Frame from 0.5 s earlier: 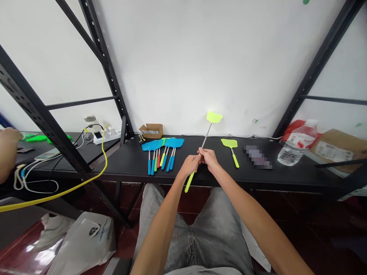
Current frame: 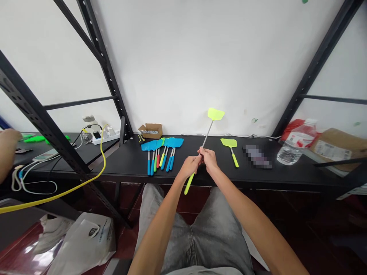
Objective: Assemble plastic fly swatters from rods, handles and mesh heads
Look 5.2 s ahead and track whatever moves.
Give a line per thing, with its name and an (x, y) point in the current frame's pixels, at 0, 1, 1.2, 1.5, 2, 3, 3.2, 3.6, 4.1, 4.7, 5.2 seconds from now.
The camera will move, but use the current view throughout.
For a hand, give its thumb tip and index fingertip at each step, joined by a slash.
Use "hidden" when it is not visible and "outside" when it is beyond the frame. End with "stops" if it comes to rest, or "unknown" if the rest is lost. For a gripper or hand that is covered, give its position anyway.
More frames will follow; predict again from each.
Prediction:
lime green telescopic fly swatter: (202, 150) (200, 162) (196, 164) (185, 164) (188, 143) (176, 150) (171, 151) (166, 152) stops
left hand: (202, 155)/(199, 166) (197, 172)/(190, 184) (189, 179)/(178, 189) (171, 186)/(161, 196) (156, 155)/(158, 151) (177, 148)/(180, 154) (179, 147)/(182, 155) (180, 149)/(180, 158) stops
right hand: (199, 146)/(198, 153) (210, 137)/(207, 143) (213, 135)/(211, 140) (210, 133)/(208, 138) (214, 135)/(213, 138) (224, 144)/(223, 145) (221, 148)/(219, 149) (215, 152)/(211, 153) (217, 150)/(213, 152) (219, 149)/(214, 152) (216, 150)/(211, 155)

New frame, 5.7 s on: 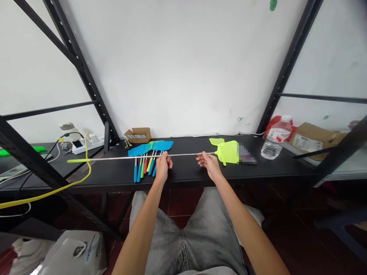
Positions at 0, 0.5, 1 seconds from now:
lime green telescopic fly swatter: (153, 157) (162, 157) (173, 155)
left hand: (168, 151)/(167, 162) (176, 153)/(174, 163) (173, 152)/(173, 162)

